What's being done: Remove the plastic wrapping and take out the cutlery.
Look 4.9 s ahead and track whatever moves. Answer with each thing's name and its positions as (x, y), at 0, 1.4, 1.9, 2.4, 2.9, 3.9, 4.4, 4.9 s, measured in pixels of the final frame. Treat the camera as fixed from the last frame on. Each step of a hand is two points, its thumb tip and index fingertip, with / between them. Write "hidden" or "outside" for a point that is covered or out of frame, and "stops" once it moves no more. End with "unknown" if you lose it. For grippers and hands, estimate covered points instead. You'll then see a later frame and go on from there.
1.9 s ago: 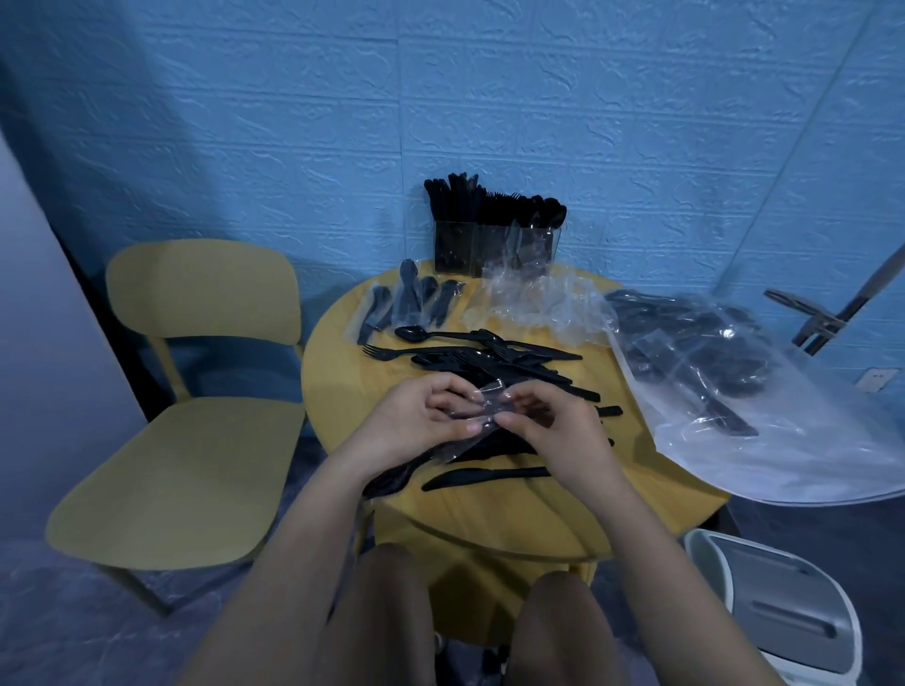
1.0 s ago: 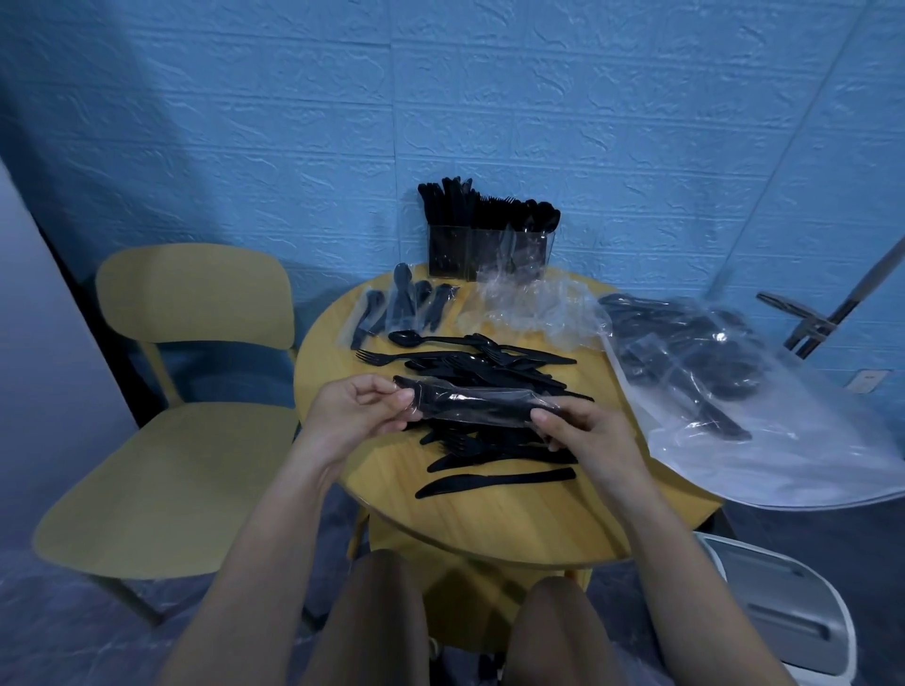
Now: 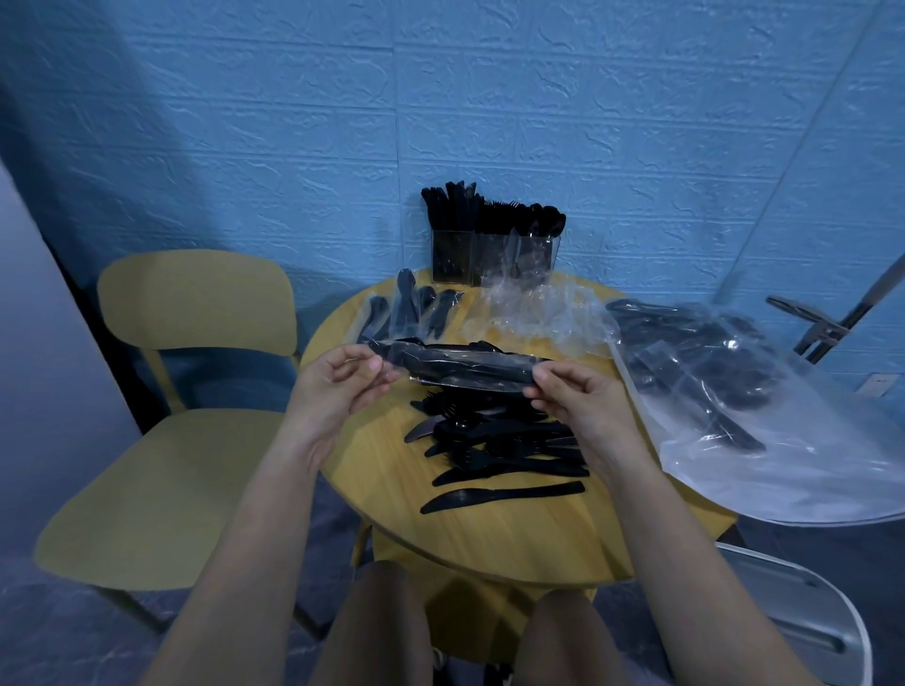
clear plastic wrapper: (460, 366) (500, 279) (516, 296) hidden hidden hidden hidden hidden
black plastic cutlery set: (372, 318) (372, 318) (372, 318) (352, 290) (424, 279) (495, 369) (474, 363) (479, 373)
clear plastic wrapper: (369, 318) (369, 318) (369, 318) (353, 290) (425, 283) (500, 363) (477, 362) (479, 373)
left hand: (378, 360)/(381, 354) (463, 310)/(459, 313) (367, 326)/(344, 334) (342, 296)/(337, 298) (435, 301)/(402, 295) (498, 385)/(491, 365) (461, 384)/(460, 358) (466, 393)/(473, 361)
right hand: (534, 372)/(529, 368) (485, 300)/(483, 307) (543, 294)/(550, 296) (520, 294)/(518, 291) (472, 319)/(465, 305) (542, 328)/(526, 329) (569, 330)/(576, 315) (512, 371)/(505, 365)

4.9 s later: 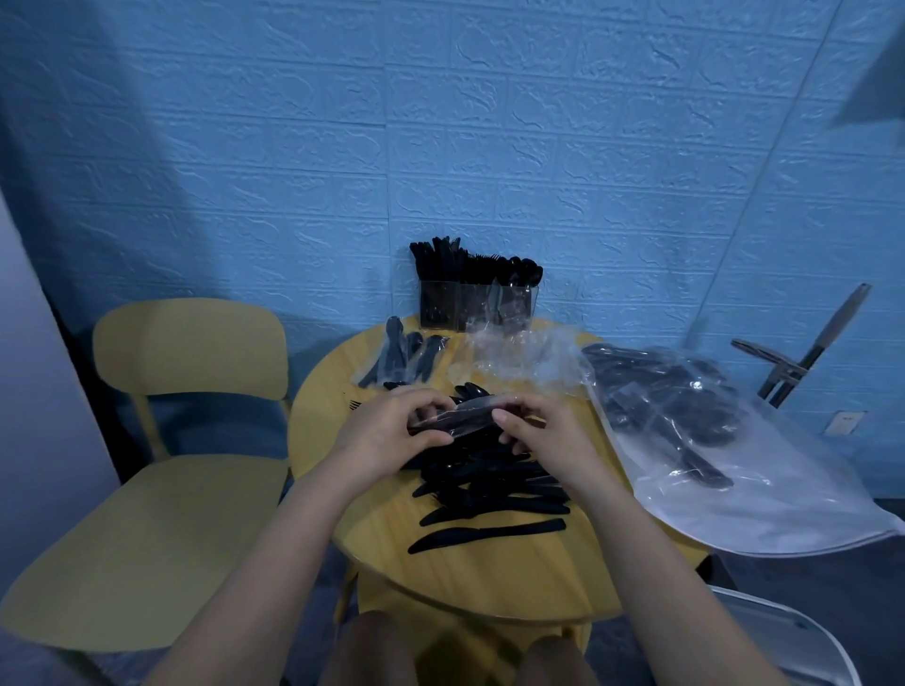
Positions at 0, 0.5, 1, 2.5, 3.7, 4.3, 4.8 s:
black plastic cutlery set: (464, 414) (465, 409) (506, 396) hidden hidden hidden hidden
clear plastic wrapper: (464, 414) (458, 407) (374, 374) (502, 347) hidden hidden hidden
black plastic cutlery set: (393, 348) (393, 348) (393, 348) (393, 345) (478, 404) (472, 409) (470, 412)
clear plastic wrapper: (393, 351) (393, 351) (393, 351) (394, 348) (478, 399) (472, 403) (472, 407)
left hand: (452, 434)/(458, 404) (398, 401)/(404, 399) (300, 380)/(304, 380) (400, 364)/(384, 366) (471, 377)/(474, 378) (452, 393)/(456, 395) (454, 398)/(457, 398)
right hand: (495, 413)/(487, 407) (517, 407)/(509, 404) (553, 407)/(549, 402) (519, 345)/(528, 337) (506, 388)/(495, 376) (537, 376)/(532, 376) (491, 402)/(496, 400)

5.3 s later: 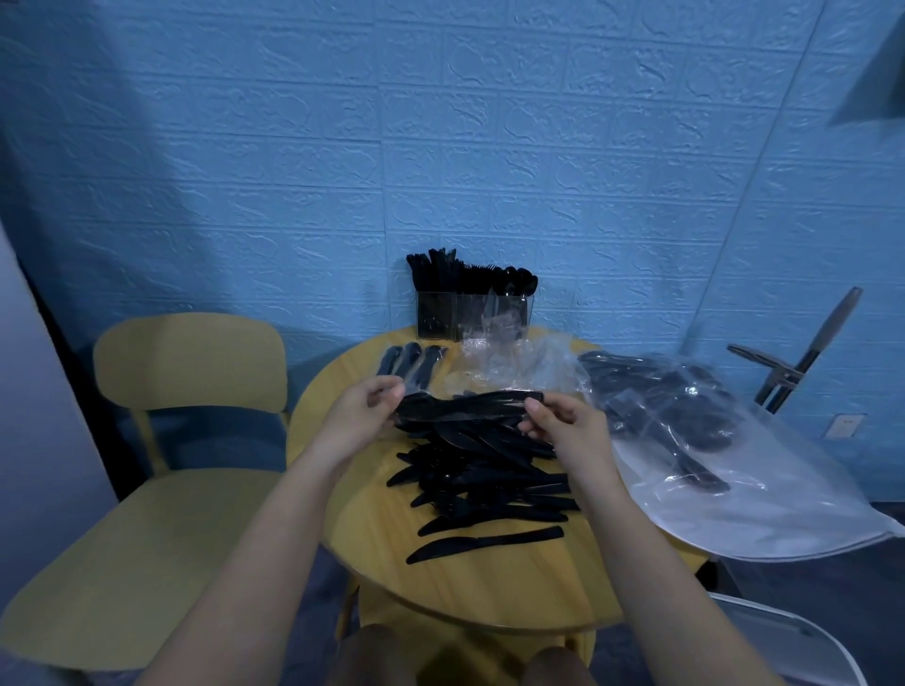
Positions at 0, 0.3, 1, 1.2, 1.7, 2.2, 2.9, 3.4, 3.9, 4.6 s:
black plastic cutlery set: (470, 409) (474, 410) (473, 411) (467, 407) (512, 396) (499, 408) hidden hidden hidden hidden
clear plastic wrapper: (467, 407) (472, 408) (466, 407) (460, 404) (391, 379) (426, 347) (493, 351) hidden hidden hidden
black plastic cutlery set: (386, 362) (386, 362) (386, 362) (386, 362) (386, 362) (386, 362) (386, 362) (377, 359) (428, 335) (467, 375)
clear plastic wrapper: (385, 362) (385, 362) (385, 362) (385, 362) (385, 362) (385, 362) (385, 362) (376, 359) (433, 326) (475, 372)
left hand: (399, 385)/(404, 378) (405, 405)/(414, 394) (403, 404)/(404, 397) (395, 395)/(395, 389) (332, 375)/(329, 372) (376, 385)/(368, 367) (370, 374)/(369, 366) (357, 371)/(364, 373) (414, 337)/(417, 340) (418, 392)/(419, 383)
right hand: (527, 403)/(521, 402) (531, 407)/(525, 404) (526, 405)/(519, 408) (524, 408)/(518, 408) (553, 403)/(549, 403) (522, 411)/(535, 404) (504, 346)/(510, 341) (504, 348)/(504, 350) (435, 370)/(423, 332) (517, 349)/(514, 352)

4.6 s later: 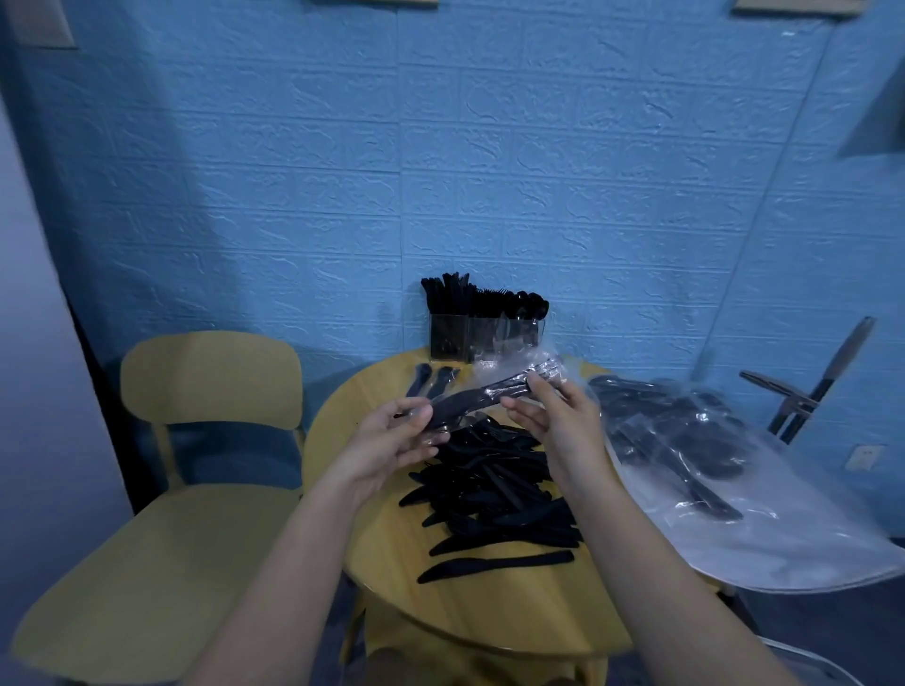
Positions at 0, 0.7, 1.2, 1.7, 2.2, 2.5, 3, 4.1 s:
black plastic cutlery set: (481, 397) (470, 418) (478, 421) (478, 415) (510, 432) hidden hidden hidden
clear plastic wrapper: (488, 395) (470, 418) (478, 420) (465, 411) (412, 379) (469, 353) (518, 338) hidden
black plastic cutlery set: (417, 380) (417, 380) (417, 380) (417, 380) (417, 380) (417, 380) (417, 380) (447, 348)
clear plastic wrapper: (417, 380) (417, 380) (417, 380) (417, 380) (417, 380) (417, 380) (417, 380) (445, 345)
left hand: (432, 412)/(433, 404) (410, 414)/(410, 409) (411, 416)/(417, 409) (398, 400)/(398, 398) (353, 402)/(355, 398) (427, 392)/(419, 379) (402, 383)/(403, 379) (437, 364)/(441, 365)
right hand: (529, 373)/(526, 376) (524, 403)/(536, 392) (531, 415)/(534, 413) (536, 422)/(536, 414) (555, 430)/(557, 428) (499, 402)/(504, 394) (522, 368)/(531, 348) (494, 386)/(482, 374)

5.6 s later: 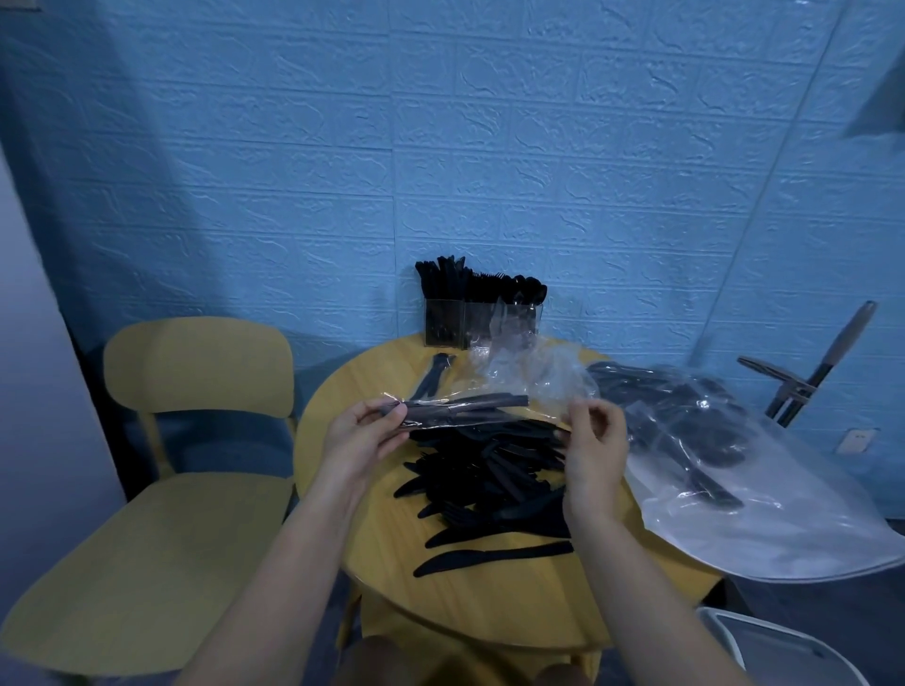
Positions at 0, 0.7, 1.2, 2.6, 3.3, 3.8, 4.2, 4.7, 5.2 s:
black plastic cutlery set: (455, 410) (470, 422) (471, 425) hidden hidden hidden hidden hidden hidden
clear plastic wrapper: (470, 412) (470, 420) (467, 424) (493, 340) (493, 357) hidden hidden hidden hidden
black plastic cutlery set: (431, 376) (431, 376) (431, 376) (431, 376) (427, 360) (454, 328) (463, 397) (463, 422) (460, 420)
clear plastic wrapper: (431, 376) (431, 376) (431, 376) (431, 376) (427, 360) (452, 326) (463, 398) (466, 421) (463, 417)
left hand: (406, 409)/(401, 402) (407, 415)/(421, 403) (411, 407)/(410, 405) (453, 366)/(448, 360) (413, 375)/(414, 372) (417, 342)/(422, 343) (410, 370)/(411, 375) (405, 428)/(402, 416) (404, 424)/(398, 416)
right hand: (575, 399)/(575, 402) (531, 415)/(526, 407) (519, 426)/(513, 419) (484, 355)/(484, 356) (475, 347)/(486, 337) (471, 367)/(466, 372) (524, 407)/(522, 403) (531, 409)/(526, 407) (529, 405)/(530, 408)

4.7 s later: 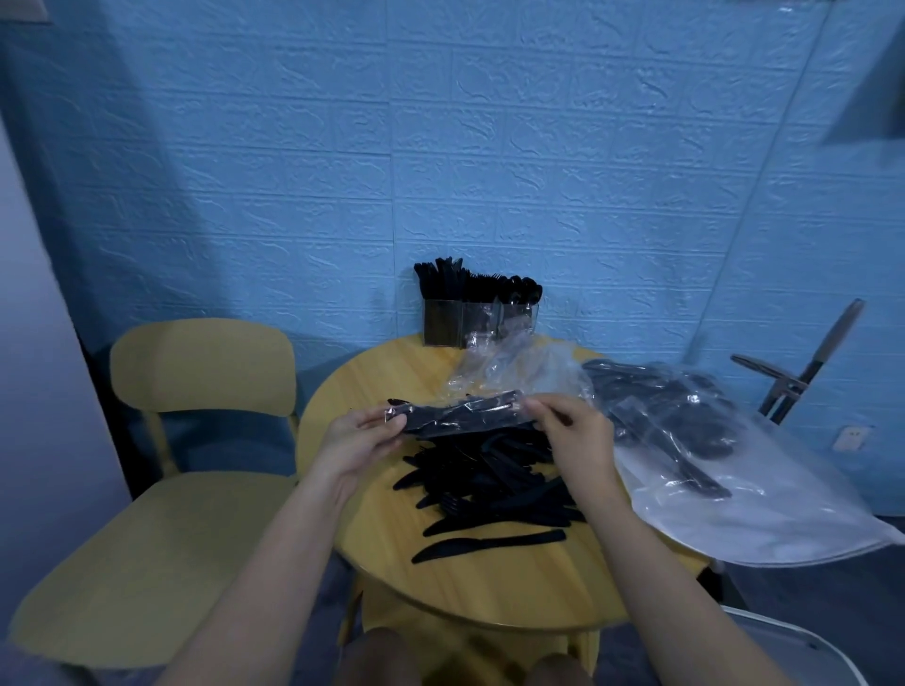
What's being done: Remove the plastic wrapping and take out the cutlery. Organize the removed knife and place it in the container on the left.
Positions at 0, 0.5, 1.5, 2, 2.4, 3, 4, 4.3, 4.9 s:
black plastic cutlery set: (460, 416) (456, 413) (471, 404) (530, 387) (503, 405) hidden hidden hidden hidden
clear plastic wrapper: (462, 414) (459, 410) (467, 404) (395, 359) (462, 373) (446, 395) (436, 399) stops
black plastic knife: hidden hidden hidden hidden hidden (506, 380) (392, 520) (399, 504) (412, 504)
black plastic knife: (488, 543) (488, 543) (488, 543) (488, 543) (488, 543) (488, 543) (468, 512) (463, 488) (475, 458)
left hand: (404, 422)/(400, 411) (403, 418)/(397, 410) (399, 391)/(403, 389) (340, 373)/(341, 370) (413, 368)/(406, 369) (406, 395)/(410, 391) (391, 509)/(404, 497) (402, 493)/(413, 483) (415, 490)/(426, 481)
right hand: (525, 402)/(520, 401) (522, 398)/(523, 401) (531, 393)/(524, 395) (587, 390)/(583, 391) (551, 390)/(550, 392) (566, 400)/(561, 400) (496, 510)/(491, 502) (489, 485)/(485, 481) (481, 465)/(478, 458)

